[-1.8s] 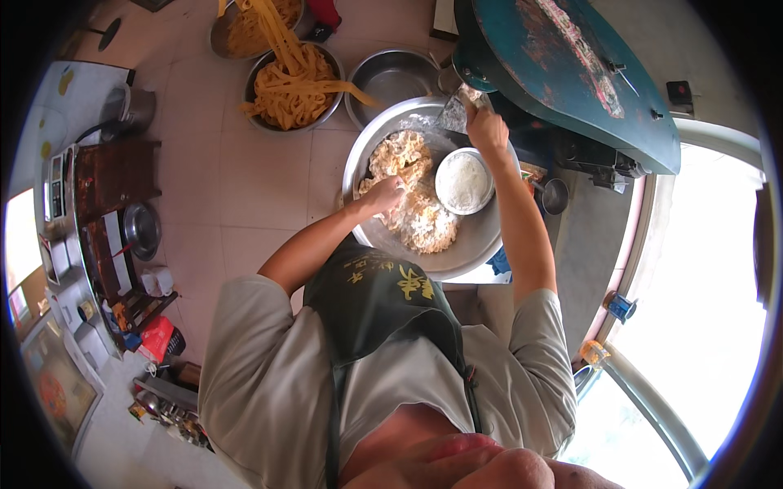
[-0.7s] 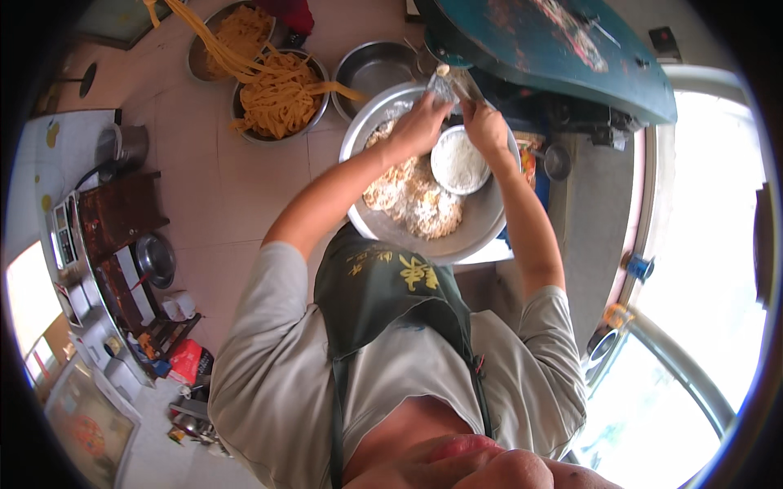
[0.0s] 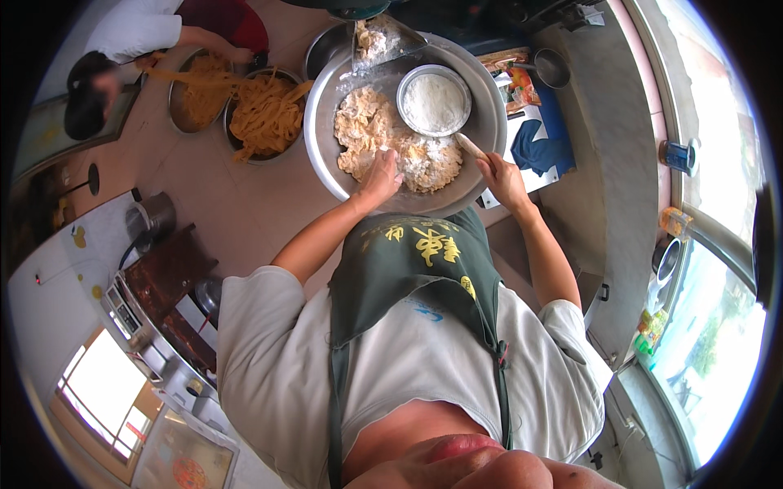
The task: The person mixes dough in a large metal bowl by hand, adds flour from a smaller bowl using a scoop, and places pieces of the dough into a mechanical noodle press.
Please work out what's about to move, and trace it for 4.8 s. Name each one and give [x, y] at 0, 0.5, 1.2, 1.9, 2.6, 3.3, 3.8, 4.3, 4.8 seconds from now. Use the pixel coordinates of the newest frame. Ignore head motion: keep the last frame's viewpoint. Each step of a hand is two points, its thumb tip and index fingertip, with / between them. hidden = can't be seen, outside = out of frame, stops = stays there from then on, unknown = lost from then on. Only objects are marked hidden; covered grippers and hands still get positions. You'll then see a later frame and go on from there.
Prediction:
short wooden stick: [472, 149] [454, 125] [421, 166] [425, 162] [386, 50] [382, 33] [394, 36] [394, 44] [432, 57]
floury yellow dough: [391, 147] [388, 145] [381, 143] [379, 142] [378, 135] [378, 137] [404, 148] stops
left hand: [398, 174]/[394, 154] [409, 164]/[387, 150] [405, 165]/[398, 153] [391, 180]/[391, 164] [398, 160]/[401, 139] [413, 155]/[412, 127] [399, 96]/[398, 72] [381, 57]/[374, 34] [404, 105]/[394, 102]
right hand: [481, 163]/[485, 160] [464, 137]/[467, 130] [432, 171]/[441, 169] [428, 166]/[440, 167] [390, 51]/[410, 58] [383, 36]/[403, 42] [399, 38]/[415, 45] [404, 48]/[416, 52] [445, 63]/[451, 64]

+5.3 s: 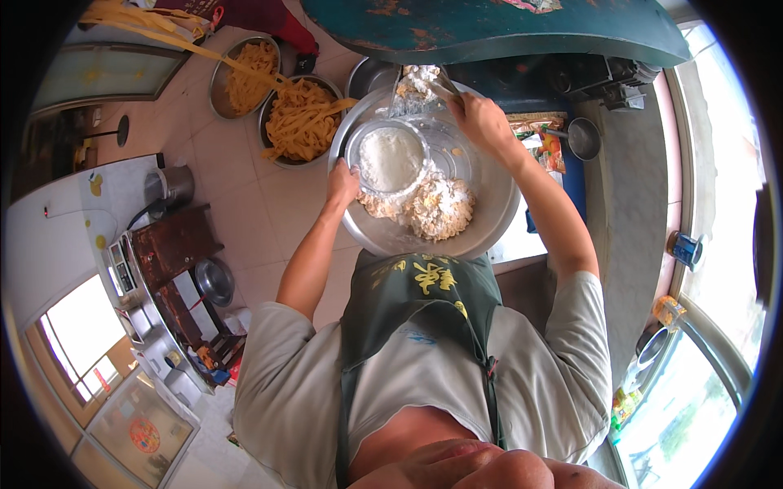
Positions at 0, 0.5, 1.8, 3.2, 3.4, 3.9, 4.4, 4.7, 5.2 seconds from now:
small metal bowl of flour: [389, 158] [429, 136] [388, 185] [455, 143] stops
short wooden stick: [445, 93] [435, 81] [434, 126] [497, 206] [497, 202] [493, 194] [432, 94] [433, 90] [432, 77]
floury yellow dough: [425, 205] [425, 205] [425, 205] [425, 205] [416, 189] [414, 186] [406, 185] [398, 190] [399, 188]
left hand: [357, 165]/[351, 169] [396, 139]/[389, 142] [357, 196]/[352, 201] [424, 131]/[418, 118] [434, 190]/[430, 177] [456, 207]/[460, 187] [454, 198]/[453, 195] [449, 210]/[454, 205] [425, 204]/[435, 201]
right hand: [453, 103]/[464, 106] [443, 86]/[454, 93] [437, 134]/[435, 127] [496, 223]/[496, 210] [496, 220]/[498, 206] [491, 213]/[494, 200] [438, 93]/[453, 101] [437, 91]/[454, 103] [431, 76]/[447, 87]

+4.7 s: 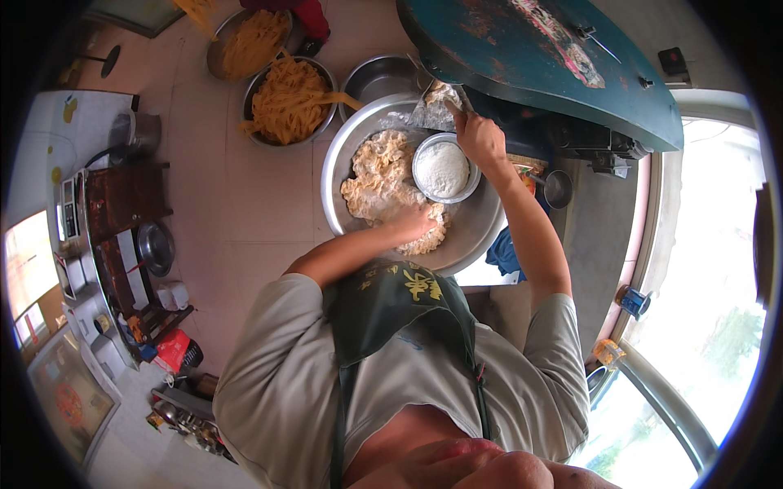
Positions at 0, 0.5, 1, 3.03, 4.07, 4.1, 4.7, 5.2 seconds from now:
short wooden stick: [453, 110] [455, 97] [445, 102] [492, 202] [443, 101] [444, 100] [451, 94] [441, 94]
left hand: [427, 224]/[431, 221] [406, 213]/[417, 213] [414, 218]/[413, 216] [426, 222]/[432, 197] [431, 226]/[433, 221] [431, 226]/[432, 221] [399, 217]/[403, 217] [402, 213]/[418, 199]
right hand: [458, 112]/[467, 128] [456, 97]/[463, 111] [447, 105]/[456, 121] [493, 218]/[497, 214] [445, 103]/[455, 118] [444, 100]/[455, 116] [453, 94]/[459, 109] [440, 94]/[450, 107]

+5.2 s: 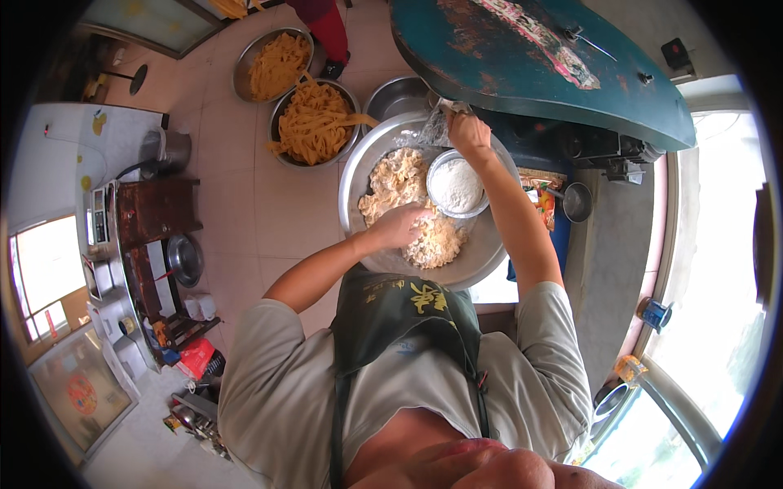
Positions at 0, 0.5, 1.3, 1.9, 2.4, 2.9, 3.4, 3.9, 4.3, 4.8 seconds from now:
short wooden stick: [448, 112] [472, 137] [465, 124] [457, 117] [461, 119] [448, 126] [466, 128] [452, 123] [457, 124] [461, 113]
left hand: [415, 230]/[430, 216] [448, 136]/[456, 114] [419, 241]/[416, 216] [417, 234]/[421, 223] [407, 238]/[410, 238] [411, 216]/[413, 213] [395, 231]/[398, 220] [382, 233]/[390, 225] [383, 229]/[388, 221] [394, 234]/[395, 230]
right hand: [447, 113]/[458, 125] [477, 143]/[485, 150] [472, 129]/[476, 141] [458, 121]/[469, 134] [462, 121]/[471, 134] [449, 128]/[461, 137] [468, 131]/[471, 130] [454, 126]/[467, 136] [457, 127]/[470, 137] [462, 115]/[475, 121]

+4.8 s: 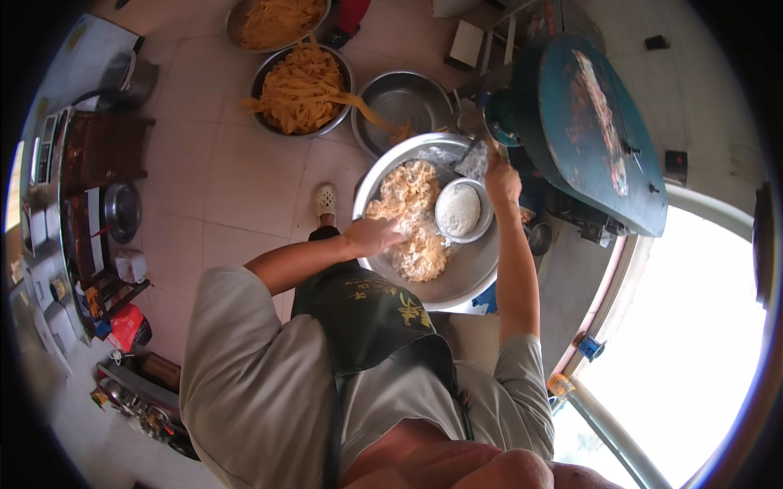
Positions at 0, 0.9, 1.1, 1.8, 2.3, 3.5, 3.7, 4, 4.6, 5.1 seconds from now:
short wooden stick: [491, 149] [492, 155] [487, 162] [494, 231] [470, 247] stops
floury yellow dough: [410, 220] [410, 218] [410, 218] [421, 235] [415, 227] [409, 223] [409, 224] [414, 227] [410, 224] [420, 229]
left hand: [389, 242]/[389, 239] [395, 243]/[399, 234] [391, 239]/[405, 225] [435, 203]/[444, 201] [387, 229]/[399, 225] [384, 226]/[397, 223] [379, 218]/[390, 211] [374, 219]/[392, 220] [378, 227]/[386, 226] [389, 248]/[405, 243]
right hand: [494, 154]/[499, 160] [493, 155]/[497, 164] [489, 162]/[491, 158] [492, 246]/[496, 243] [467, 261]/[473, 258] stops

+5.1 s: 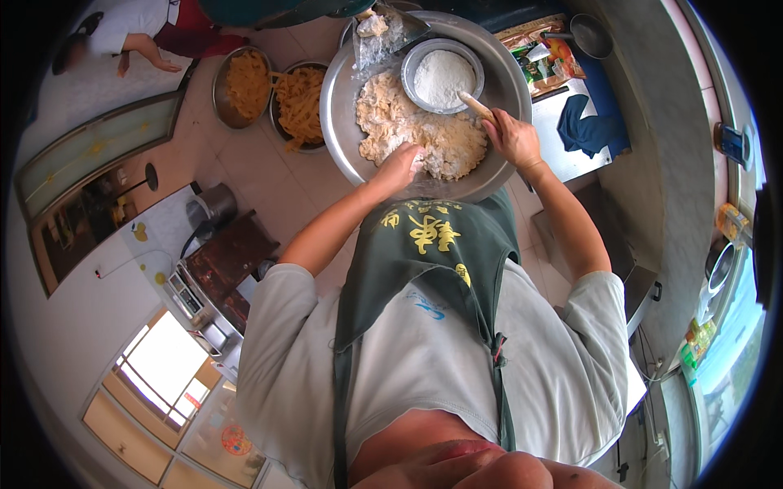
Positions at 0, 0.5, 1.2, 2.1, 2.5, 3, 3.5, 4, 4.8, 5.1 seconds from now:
short wooden stick: [476, 106] [476, 108] [452, 159] [389, 29] [396, 37] [400, 26] [406, 14] [408, 14] [399, 10] [402, 6]
left hand: [415, 167]/[424, 153] [430, 169]/[442, 159] [413, 154]/[407, 137] [390, 100]/[392, 84] [396, 158]/[399, 143] [407, 143]/[407, 138] [419, 140]/[416, 133] [414, 143]/[411, 141] [407, 144]/[407, 143] [420, 143]/[415, 136]
right hand: [487, 124]/[495, 114] [486, 123]/[495, 113] [459, 163]/[471, 162] [399, 32]/[424, 39] [400, 37]/[425, 42] [408, 27]/[427, 33] [414, 13]/[399, 10] [399, 14]/[405, 9] [388, 10]/[418, 7] [393, 7]/[410, 3]

